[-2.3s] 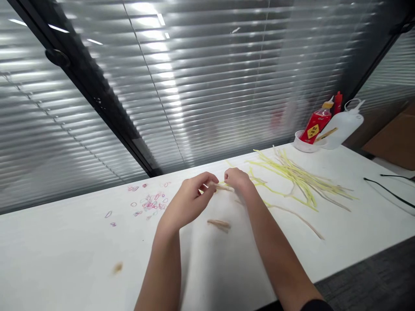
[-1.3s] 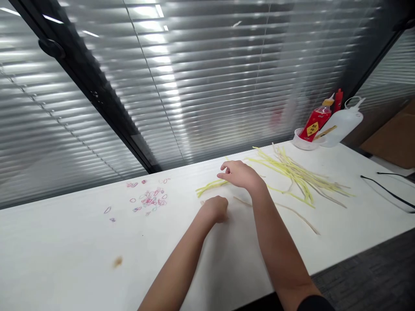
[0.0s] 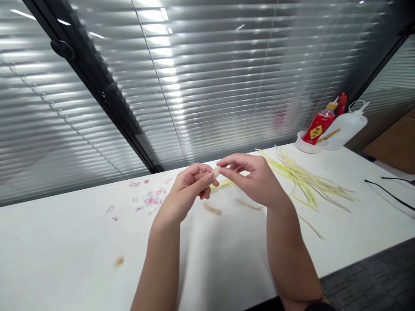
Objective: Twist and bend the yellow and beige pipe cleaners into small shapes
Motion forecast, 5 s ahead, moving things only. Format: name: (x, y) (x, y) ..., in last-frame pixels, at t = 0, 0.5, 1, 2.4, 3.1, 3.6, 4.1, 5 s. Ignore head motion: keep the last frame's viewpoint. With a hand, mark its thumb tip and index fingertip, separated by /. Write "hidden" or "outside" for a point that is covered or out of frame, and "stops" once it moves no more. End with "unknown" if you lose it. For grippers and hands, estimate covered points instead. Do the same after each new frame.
folded beige pipe cleaner: (215, 174) (215, 174) (210, 179) (199, 167) (194, 178) (194, 168) (201, 166) (198, 164)
left hand: (214, 174)/(215, 176) (214, 172)/(216, 175) (210, 177)/(221, 169) (205, 168)/(210, 167) (195, 165)/(195, 164) (195, 160)/(192, 161) (205, 170)/(205, 163) (204, 166)/(203, 165)
right hand: (223, 170)/(217, 168) (223, 170)/(219, 172) (226, 166)/(222, 168) (215, 186)/(211, 181) (206, 187)/(200, 188) (200, 181)/(201, 180) (204, 173)/(206, 169) (210, 171)/(205, 173)

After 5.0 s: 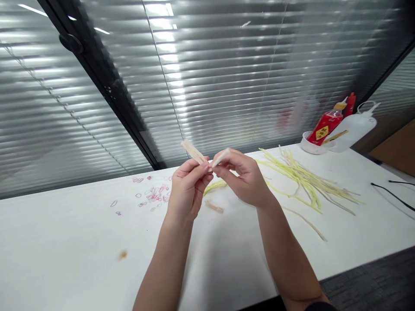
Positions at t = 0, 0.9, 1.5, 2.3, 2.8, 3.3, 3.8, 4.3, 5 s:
folded beige pipe cleaner: (204, 161) (209, 155) (224, 158) (240, 168) (243, 168) (242, 168) (243, 168) (235, 168) (219, 181)
left hand: (209, 163)/(208, 162) (219, 169)/(222, 174) (225, 173)/(229, 176) (235, 184)/(243, 196) (229, 180)/(241, 194) (237, 186)/(242, 198) (239, 187)/(244, 198) (234, 184)/(242, 185) (220, 181)/(227, 182)
right hand: (216, 169)/(211, 170) (219, 172)/(223, 168) (227, 161)/(219, 160) (240, 156)/(240, 162) (249, 148)/(248, 156) (248, 148)/(248, 158) (246, 147)/(247, 159) (234, 153)/(242, 166) (227, 169)/(229, 155)

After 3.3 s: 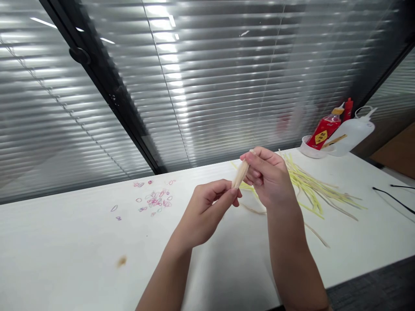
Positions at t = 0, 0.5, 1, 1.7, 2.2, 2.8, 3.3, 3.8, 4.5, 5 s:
folded beige pipe cleaner: (241, 174) (241, 174) (234, 173) (219, 187) (222, 202) (224, 213) hidden hidden outside hidden
folded beige pipe cleaner: (218, 215) (218, 215) (218, 215) (218, 215) (218, 215) (225, 220) hidden hidden outside hidden
yellow pipe cleaner: hidden hidden hidden hidden hidden hidden (232, 195) (232, 195) (232, 195) (248, 187)
left hand: (237, 191)/(242, 203) (238, 192)/(244, 203) (233, 189)/(242, 190) (220, 186)/(227, 187) (218, 215)/(219, 207) (220, 214)/(224, 202) (221, 216)/(221, 217) (156, 235)/(172, 226) (108, 220)/(123, 204) (226, 191)/(228, 181)
right hand: (247, 154)/(247, 163) (245, 152)/(246, 164) (233, 158)/(241, 171) (227, 174)/(229, 160) (244, 174)/(243, 164) (253, 172)/(251, 164) (249, 176)/(248, 168) (246, 178)/(245, 169) (247, 177)/(246, 169) (275, 164)/(272, 159)

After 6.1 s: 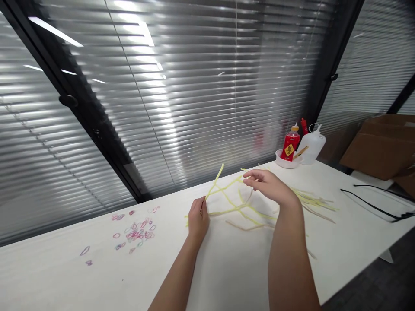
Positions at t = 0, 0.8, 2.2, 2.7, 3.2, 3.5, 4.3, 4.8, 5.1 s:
yellow pipe cleaner: (215, 181) (229, 177) (196, 154) (182, 179) (179, 182) (177, 179) (180, 179) (181, 176) (192, 170)
left hand: (205, 203)/(209, 198) (205, 203)/(207, 197) (212, 193)/(211, 187) (212, 193)/(213, 188) (211, 193)/(212, 192) (207, 190)/(207, 191) (209, 191)/(210, 190) (212, 194)/(214, 192) (212, 193)/(215, 192)
right hand: (245, 180)/(244, 178) (248, 166)/(247, 167) (237, 180)/(236, 175) (216, 193)/(211, 192) (214, 193)/(207, 194) (213, 195)/(205, 191) (217, 191)/(208, 193) (217, 193)/(215, 199) (215, 196)/(217, 197)

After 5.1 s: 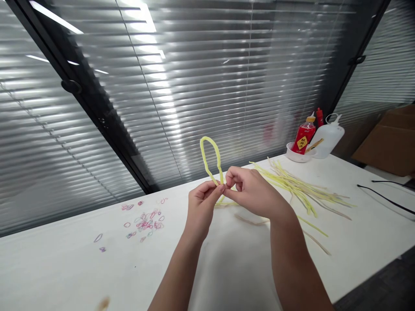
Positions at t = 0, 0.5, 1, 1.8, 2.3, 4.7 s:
yellow pipe cleaner: (211, 160) (232, 170) (239, 181) (240, 187) (239, 185) hidden
left hand: (225, 186)/(227, 185) (221, 194)/(226, 200) (224, 202)/(225, 215) (222, 204)/(223, 219) (224, 210)/(226, 225) unknown
right hand: (227, 189)/(229, 190) (252, 156)/(243, 156) (254, 164)/(250, 165) (253, 194)/(242, 170) (249, 174)/(243, 167) unknown

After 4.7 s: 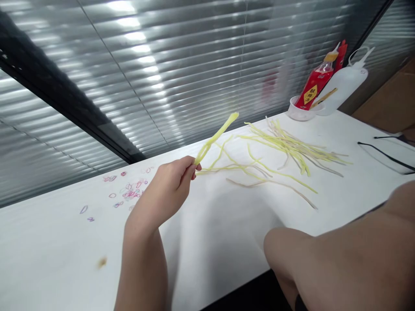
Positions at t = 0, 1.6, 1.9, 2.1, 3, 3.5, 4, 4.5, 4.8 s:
yellow pipe cleaner: hidden (224, 141) (223, 140) (223, 142) (198, 118) (200, 121) (200, 126) (198, 124) (204, 127)

